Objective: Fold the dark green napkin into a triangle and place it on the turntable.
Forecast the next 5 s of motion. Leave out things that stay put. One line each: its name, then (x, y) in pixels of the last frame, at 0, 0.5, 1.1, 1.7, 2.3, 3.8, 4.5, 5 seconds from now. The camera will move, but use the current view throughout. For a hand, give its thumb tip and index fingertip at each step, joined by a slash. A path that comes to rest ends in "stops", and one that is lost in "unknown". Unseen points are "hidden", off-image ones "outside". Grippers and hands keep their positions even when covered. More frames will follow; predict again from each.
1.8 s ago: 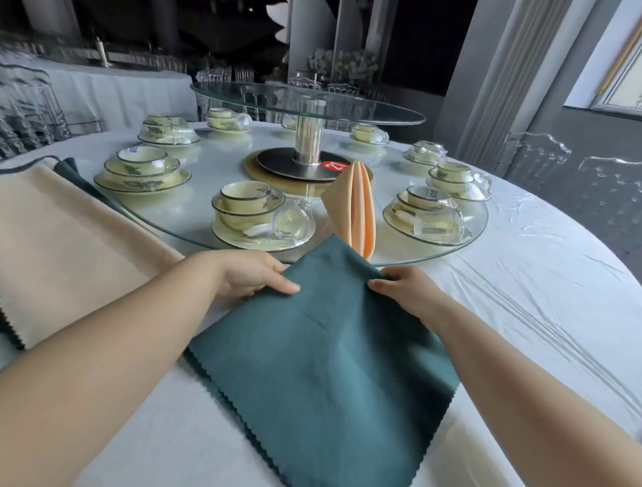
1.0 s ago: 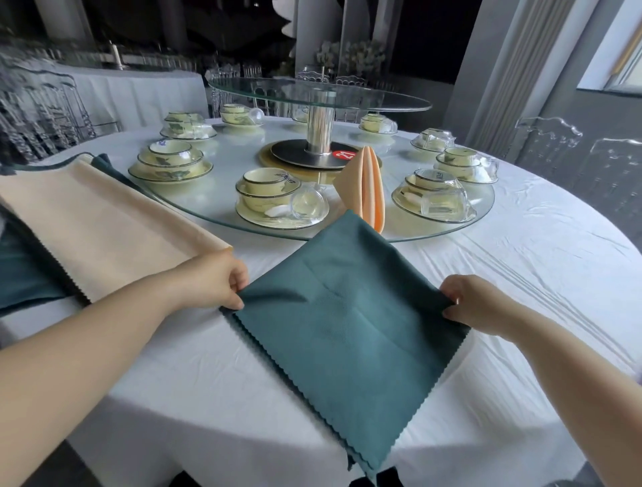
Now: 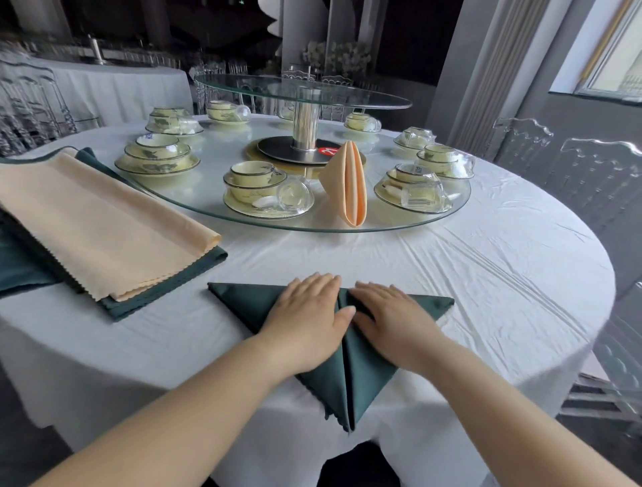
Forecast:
dark green napkin: (343, 336) (342, 337) (337, 340) (327, 342) (337, 346) (306, 288) (290, 307) (270, 295)
left hand: (352, 295)/(344, 258) (341, 319)/(335, 279) (340, 320)/(323, 274) (251, 293)/(229, 261) (282, 304)/(289, 284) (344, 347)/(332, 329) (279, 329)/(247, 345) (241, 292)/(220, 258)
right hand: (346, 298)/(342, 273) (357, 317)/(374, 280) (347, 298)/(331, 269) (344, 314)/(317, 283) (376, 305)/(364, 287) (361, 332)/(359, 342) (319, 272)/(318, 301) (307, 302)/(315, 302)

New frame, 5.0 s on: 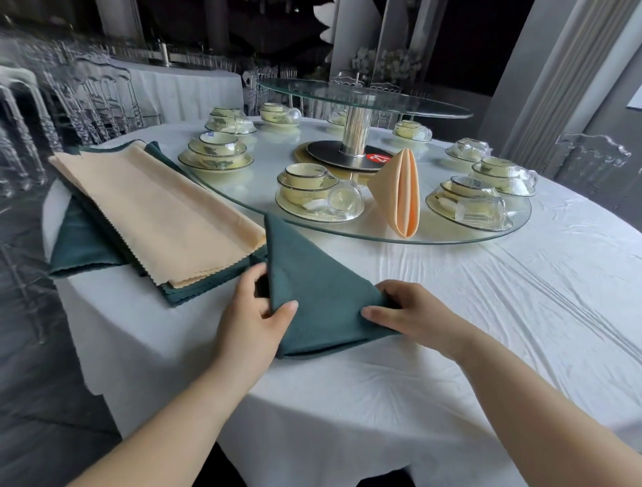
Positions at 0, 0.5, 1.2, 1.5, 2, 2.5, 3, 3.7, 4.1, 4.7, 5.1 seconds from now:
dark green napkin: (319, 299) (317, 315) (316, 314) (312, 316) (325, 319) (304, 315) (306, 297) (403, 265) (401, 261) (403, 257) (403, 250)
left hand: (291, 293)/(274, 257) (306, 298)/(311, 263) (311, 305)/(303, 263) (271, 282)/(255, 249) (325, 291)/(321, 261) (281, 283)/(281, 253) (278, 340)/(294, 318) (377, 227)/(384, 231) (361, 236)/(363, 225) (318, 234)/(324, 212) (333, 227)/(336, 205)
right hand: (355, 311)/(364, 312) (344, 308)/(358, 301) (330, 308)/(342, 277) (351, 313)/(362, 280) (359, 326)/(361, 277) (329, 340)/(324, 297) (323, 316)/(327, 326) (414, 252)/(429, 255) (416, 263)/(426, 263) (428, 262)/(430, 249) (434, 257)/(430, 240)

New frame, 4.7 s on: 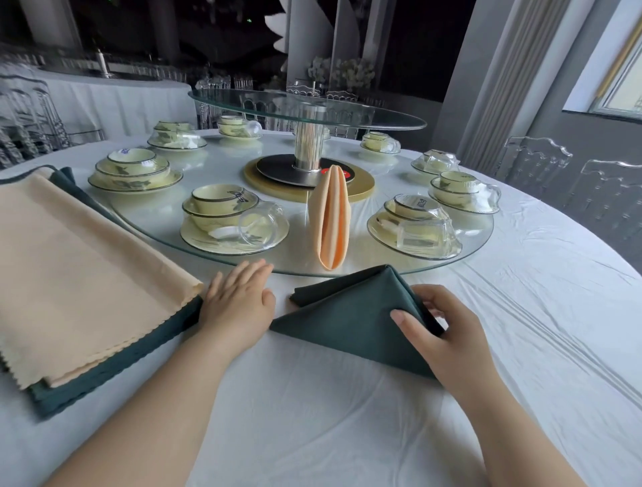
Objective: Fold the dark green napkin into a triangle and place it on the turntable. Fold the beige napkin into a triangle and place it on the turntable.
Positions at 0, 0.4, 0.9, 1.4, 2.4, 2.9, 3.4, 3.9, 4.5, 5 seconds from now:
dark green napkin: (361, 321) (359, 320) (367, 320) (450, 307) (381, 220) (380, 210) (381, 207) (384, 217) stops
beige napkin: (72, 273) (72, 273) (72, 273) (72, 273) (72, 273) (72, 273) (72, 273) (72, 273) (46, 269) (13, 274)
left hand: (263, 278)/(271, 248) (277, 274)/(283, 240) (296, 287)/(304, 257) (305, 296)/(320, 273) (299, 304)/(296, 290) (299, 306)/(295, 290) (302, 300)/(307, 256) (304, 301)/(308, 272) (46, 361)/(65, 329) (68, 302)/(74, 305)
right hand: (394, 316)/(395, 300) (400, 318)/(394, 292) (376, 296)/(384, 278) (456, 262)/(464, 268) (387, 191)/(404, 195) (381, 228)/(406, 232) (380, 241)/(416, 221) (345, 327)/(352, 312) (347, 332)/(351, 315) (346, 324)/(355, 299)

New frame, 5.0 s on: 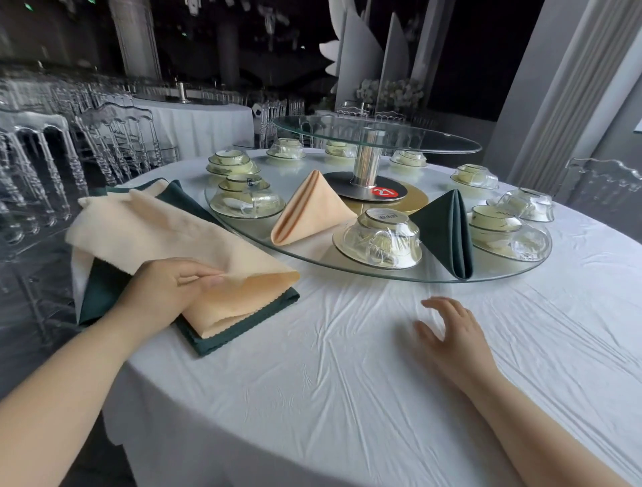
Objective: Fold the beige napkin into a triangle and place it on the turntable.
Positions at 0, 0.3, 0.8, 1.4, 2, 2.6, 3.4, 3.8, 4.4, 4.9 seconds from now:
beige napkin: (181, 256) (149, 275) (175, 313) (316, 328) (374, 320) (345, 324) (374, 359) (379, 364) (371, 354) (383, 380)
left hand: (219, 277)/(229, 278) (309, 272)/(309, 278) (286, 281)/(281, 240) (241, 324)/(263, 299) (286, 179)/(272, 183) (317, 244)/(314, 231) (376, 372)/(373, 317) (369, 346)/(373, 319) (366, 309)/(361, 293) outside/(398, 377)
right hand: (411, 317)/(419, 299) (300, 306)/(315, 244) (342, 242)/(347, 270) (508, 139)/(506, 180) (476, 158)/(482, 171) (386, 178)/(396, 180) (547, 404)/(547, 383) (580, 367)/(580, 378) (522, 326)/(524, 305) outside/(437, 476)

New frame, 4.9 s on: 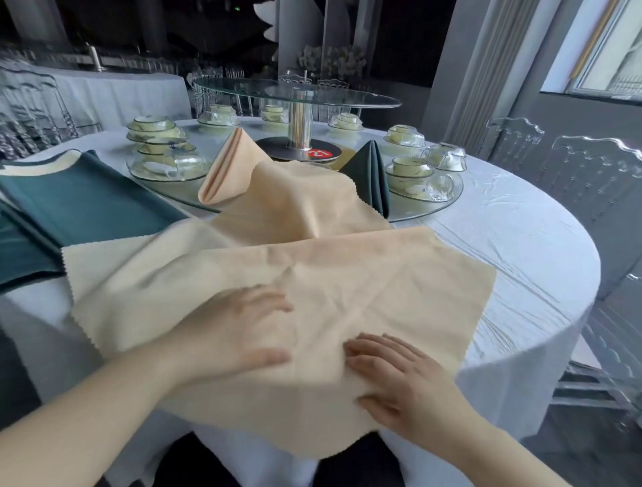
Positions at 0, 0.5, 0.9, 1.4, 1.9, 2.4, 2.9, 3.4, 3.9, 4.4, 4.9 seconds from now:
beige napkin: (296, 296) (291, 306) (298, 298) (301, 300) (288, 286) (295, 288) (279, 325) (301, 324) (296, 299) (295, 314) (319, 309)
left hand: (307, 369)/(310, 293) (263, 384)/(273, 363) (279, 300)/(267, 320) (272, 261)/(268, 257) (277, 257)/(277, 245) (230, 334)/(249, 336) (263, 261)/(281, 270) (308, 252)/(307, 252) (293, 175)/(296, 165) (302, 278)/(320, 251) (321, 276)/(322, 249)
right hand: (353, 403)/(343, 363) (372, 382)/(361, 370) (375, 278)/(396, 300) (366, 300)/(332, 255) (324, 322)/(306, 301) (339, 329)/(354, 325) (340, 372)/(316, 310) (338, 322)/(329, 311) (328, 213)/(346, 231) (335, 220)/(342, 235) (408, 292)/(404, 294)

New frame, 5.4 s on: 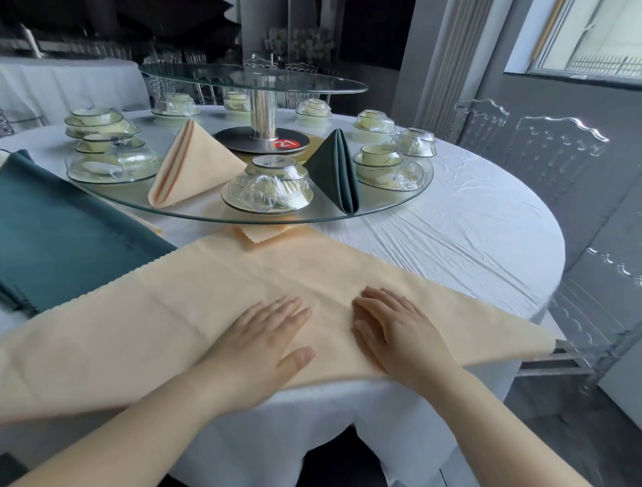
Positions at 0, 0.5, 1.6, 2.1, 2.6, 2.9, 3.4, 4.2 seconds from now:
beige napkin: (266, 311) (268, 308) (276, 304) (273, 307) (275, 309) (273, 309) (244, 312) (217, 313)
left hand: (295, 362)/(317, 291) (301, 369)/(322, 294) (344, 366)/(343, 293) (347, 347)/(319, 328) (320, 331)/(319, 279) (312, 312)/(307, 268) (130, 356)/(149, 305) outside
right hand: (356, 321)/(355, 318) (529, 322)/(522, 341) (427, 280)/(427, 258) (420, 293)/(418, 274) (420, 294)/(420, 274) (351, 283)/(344, 261) (300, 289)/(297, 276) (215, 301)/(213, 268)

